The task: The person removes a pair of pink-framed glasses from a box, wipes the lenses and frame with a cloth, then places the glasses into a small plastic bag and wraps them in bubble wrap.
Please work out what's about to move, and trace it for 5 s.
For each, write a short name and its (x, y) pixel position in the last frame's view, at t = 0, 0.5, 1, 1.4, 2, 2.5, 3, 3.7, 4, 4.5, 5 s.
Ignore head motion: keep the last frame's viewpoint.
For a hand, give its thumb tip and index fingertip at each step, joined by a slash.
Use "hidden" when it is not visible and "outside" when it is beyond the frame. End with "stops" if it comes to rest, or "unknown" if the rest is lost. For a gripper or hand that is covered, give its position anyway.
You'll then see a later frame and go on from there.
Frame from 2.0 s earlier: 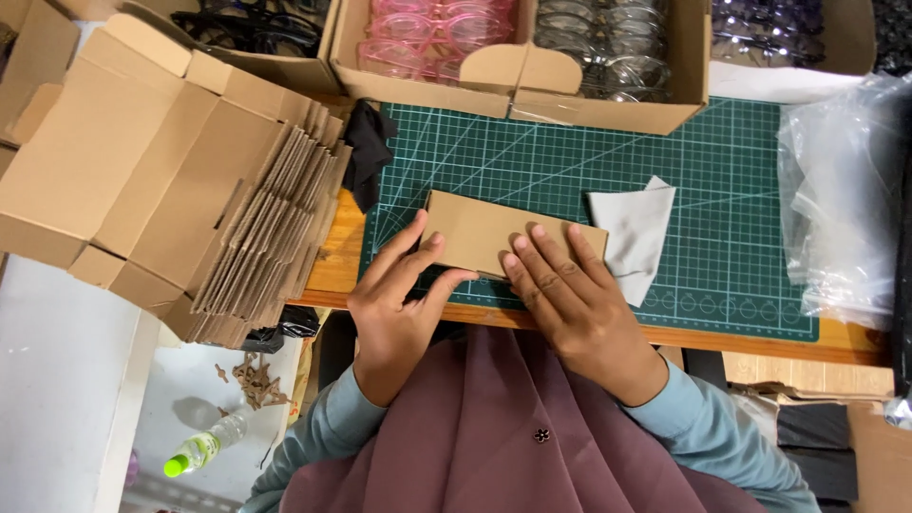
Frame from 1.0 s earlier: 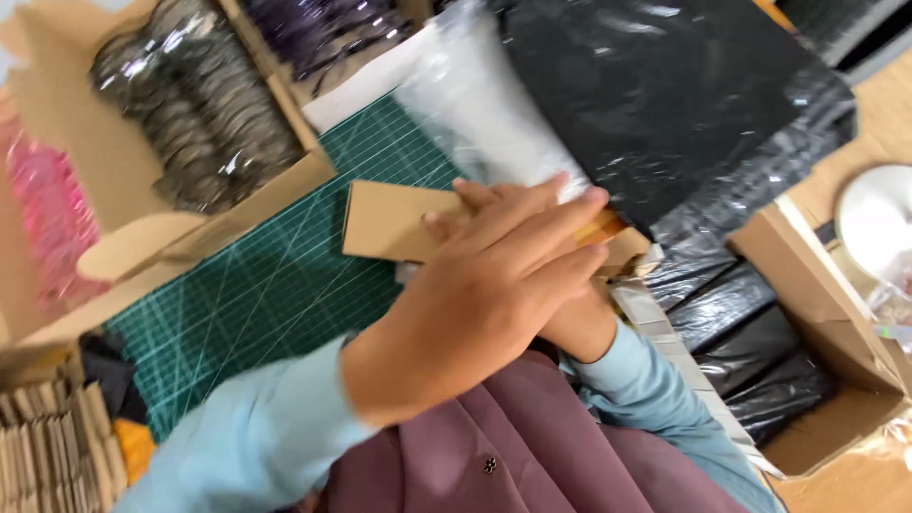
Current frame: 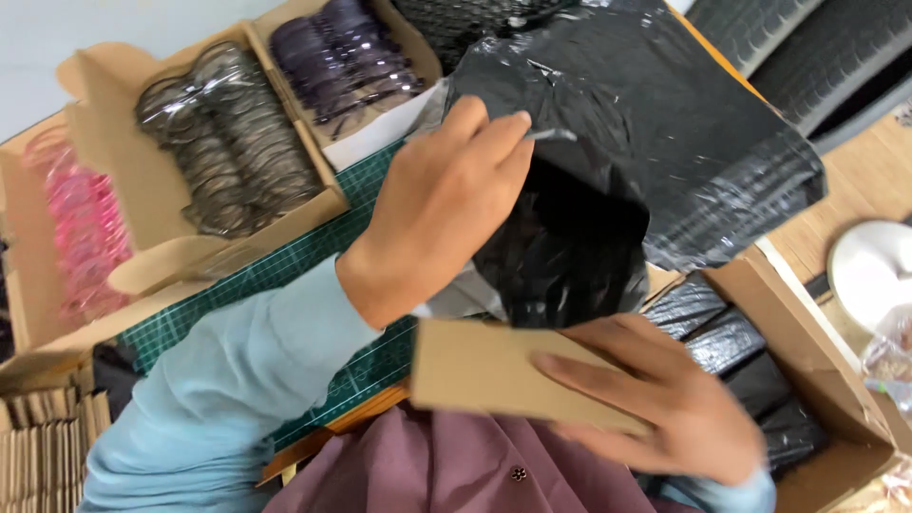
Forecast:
small brown cardboard box: (524, 373) (570, 349) (457, 331) hidden hidden hidden hidden hidden hidden hidden hidden
black plastic mailer bag: (556, 185) (410, 229) (327, 290) (333, 306) (344, 321) (340, 342) (348, 332) (315, 349) (307, 352) (291, 355) (303, 371)
left hand: (497, 126)/(490, 191) (482, 332)/(458, 319) (411, 387)/(413, 392) (340, 385)/(276, 333) (346, 413)/(255, 370) (350, 439)/(287, 356) (238, 428)/(234, 396) (274, 440)/(215, 353) (279, 433)/(220, 346) outside/(210, 428) outside/(190, 469)
right hand: (566, 423)/(541, 355) (549, 374)/(570, 313) (419, 343)/(443, 312) (376, 371)/(415, 359) (417, 335)/(401, 324) (361, 397)/(365, 396) (416, 381)/(389, 338) (386, 382)/(387, 302) (280, 390)/(244, 347) (310, 484)/(255, 429) (326, 446)/(294, 399)

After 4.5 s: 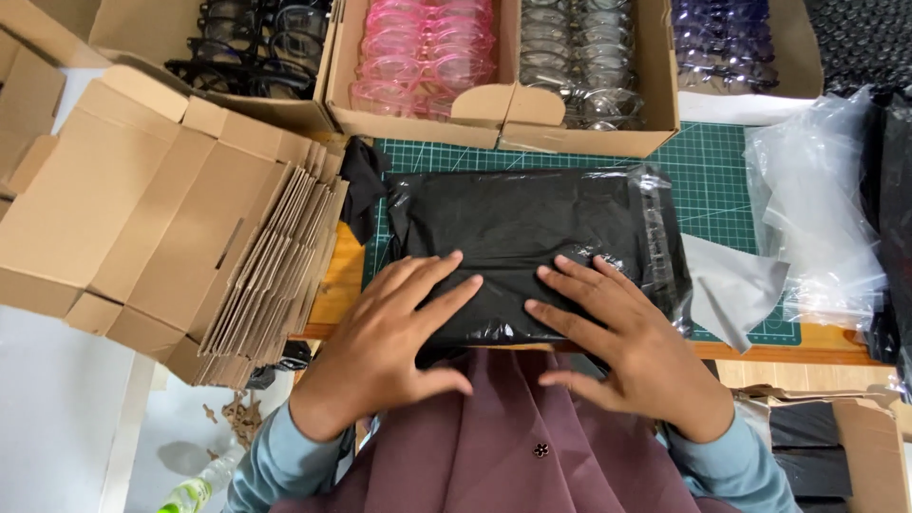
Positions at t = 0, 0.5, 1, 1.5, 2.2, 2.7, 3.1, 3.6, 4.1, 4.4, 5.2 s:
black plastic mailer bag: (527, 254) (530, 276) (525, 274) (525, 267) (563, 263) (552, 260) (553, 283) (627, 292) (700, 283) (781, 299) outside
left hand: (471, 391)/(479, 279) (459, 369)/(455, 304) (458, 298)/(428, 254) (453, 254)/(396, 227) (531, 313)/(513, 215) (533, 307)/(510, 211) (531, 364)/(525, 219) (597, 372)/(598, 238) (699, 380)/(656, 231) (741, 367)/(726, 256) (809, 474)/(870, 456)
right hand: (540, 380)/(528, 304) (575, 358)/(561, 299) (589, 300)/(590, 257) (580, 254)/(586, 232) (686, 196)/(709, 171) (622, 251)/(591, 219) (634, 253)/(618, 226) (702, 251)/(705, 220) (727, 295)/(719, 254) (747, 339)/(763, 299) outside

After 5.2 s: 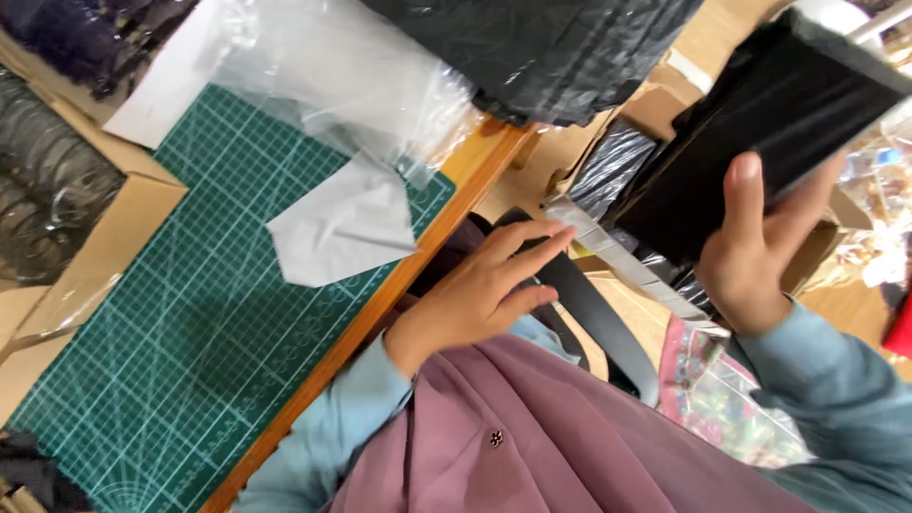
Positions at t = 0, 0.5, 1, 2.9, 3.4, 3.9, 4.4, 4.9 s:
black plastic mailer bag: (755, 143) (625, 164) (619, 172) hidden hidden hidden hidden hidden
pink-framed glasses: hidden hidden hidden hidden outside (10, 353) outside outside
left hand: (553, 293)/(573, 232) (579, 260)/(584, 217) (572, 274)/(583, 237) (134, 326)/(144, 338) outside (38, 312)/(8, 298) (3, 324)/outside outside
right hand: (755, 160)/(835, 102) (622, 149)/(667, 145) (629, 176)/(672, 154) outside outside outside outside outside

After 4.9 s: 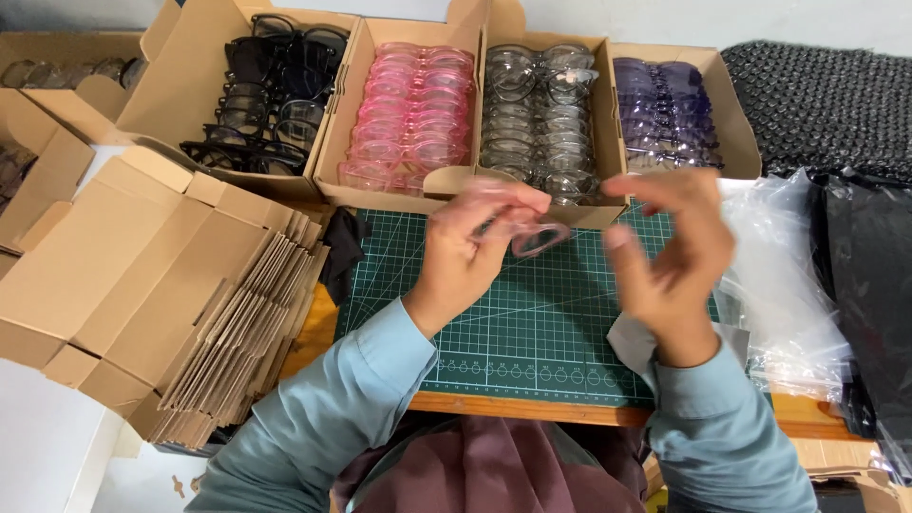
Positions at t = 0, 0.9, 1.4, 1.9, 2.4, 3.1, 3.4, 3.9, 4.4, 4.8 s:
pink-framed glasses: (513, 228) (570, 233) (569, 240) (575, 239) (567, 226) (593, 209) (608, 205) (582, 261) (581, 262) (591, 247)
left hand: (523, 215)/(541, 211) (554, 232)/(556, 230) (547, 257)/(564, 223) (547, 261)/(561, 222) (545, 230)/(560, 223) (522, 215)/(541, 212) (512, 233)/(524, 234) (505, 197)/(508, 175) (491, 188)/(498, 157) (495, 197)/(500, 157)
right hand: (613, 221)/(615, 190) (627, 225)/(621, 208) (599, 229)/(589, 216) (630, 225)/(628, 221) (649, 249)/(658, 235) (685, 220)/(699, 217) (712, 223)/(735, 214) (676, 221)/(690, 215) (643, 207)/(643, 176) (661, 192)/(651, 172)

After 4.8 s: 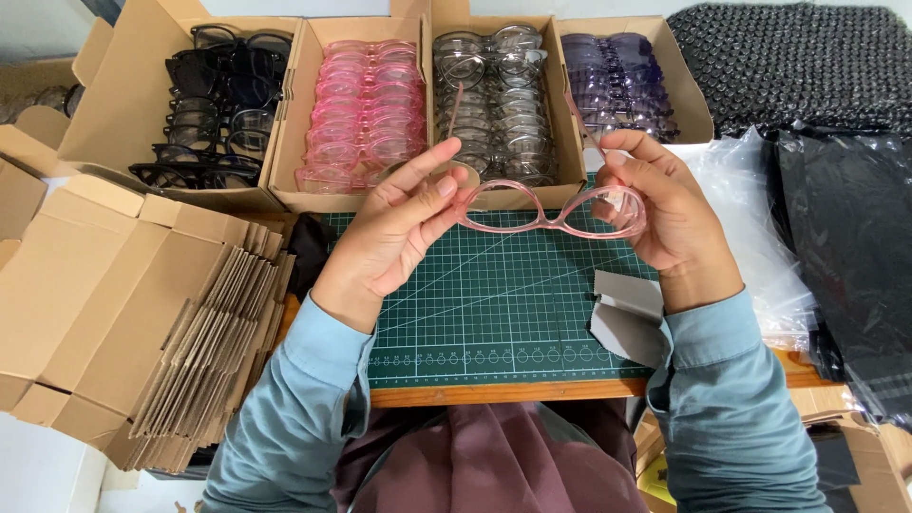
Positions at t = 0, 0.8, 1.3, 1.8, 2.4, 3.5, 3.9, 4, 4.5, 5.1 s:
pink-framed glasses: (550, 222) (538, 151) (535, 151) (526, 148) (503, 151) (531, 225) (521, 213) (525, 213) (526, 234) (532, 139)
left hand: (448, 182)/(451, 142) (455, 179)/(460, 185) (460, 182)/(463, 185) (489, 221)/(505, 210) (521, 243)/(546, 227) (442, 180)/(455, 141) (423, 169)/(430, 126) (424, 171)/(433, 129) (445, 190)/(452, 146) (455, 178)/(476, 174)
right hand: (612, 159)/(602, 141) (624, 176)/(637, 167) (618, 178)/(637, 174) (562, 195)/(579, 191) (533, 229)/(528, 207) (635, 163)/(627, 117) (632, 165)/(627, 132) (635, 167)/(634, 130) (642, 166)/(649, 116) (650, 156)/(656, 160)

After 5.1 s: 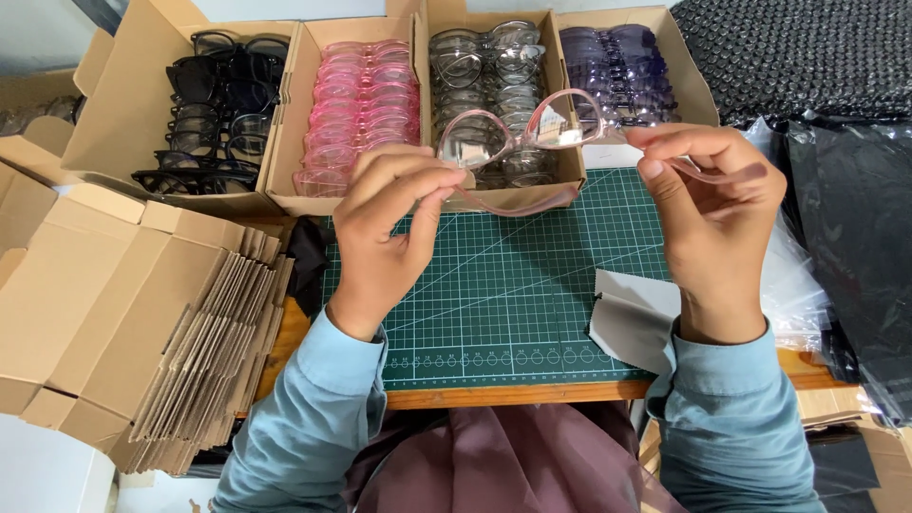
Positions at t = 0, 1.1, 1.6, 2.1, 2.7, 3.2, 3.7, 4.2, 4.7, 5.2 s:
pink-framed glasses: (520, 140) (499, 171) (516, 210) (498, 200) (488, 202) (494, 201) (499, 204) (488, 180) (546, 191) (566, 198)
light gray cleaning cloth: (633, 319) (633, 319) (633, 319) (633, 319) (633, 319) (665, 366) (618, 255) (570, 222) (579, 199) (604, 191)
left hand: (441, 181)/(463, 178) (471, 201)/(442, 156) (442, 178)/(446, 157) (421, 170)/(419, 157) (412, 168)/(405, 153) (412, 173)/(414, 157) (419, 181)/(422, 168) (412, 180)/(413, 167) (484, 214)/(493, 205) (510, 225)/(519, 218)
right hand: (643, 154)/(648, 159) (597, 205)/(558, 195) (616, 189)/(593, 178) (640, 417)/(605, 399) (617, 324)/(606, 302) (650, 363)/(653, 341) (620, 206)/(611, 253) (623, 197)/(615, 226) (590, 196)/(615, 192) (595, 192)/(662, 135)

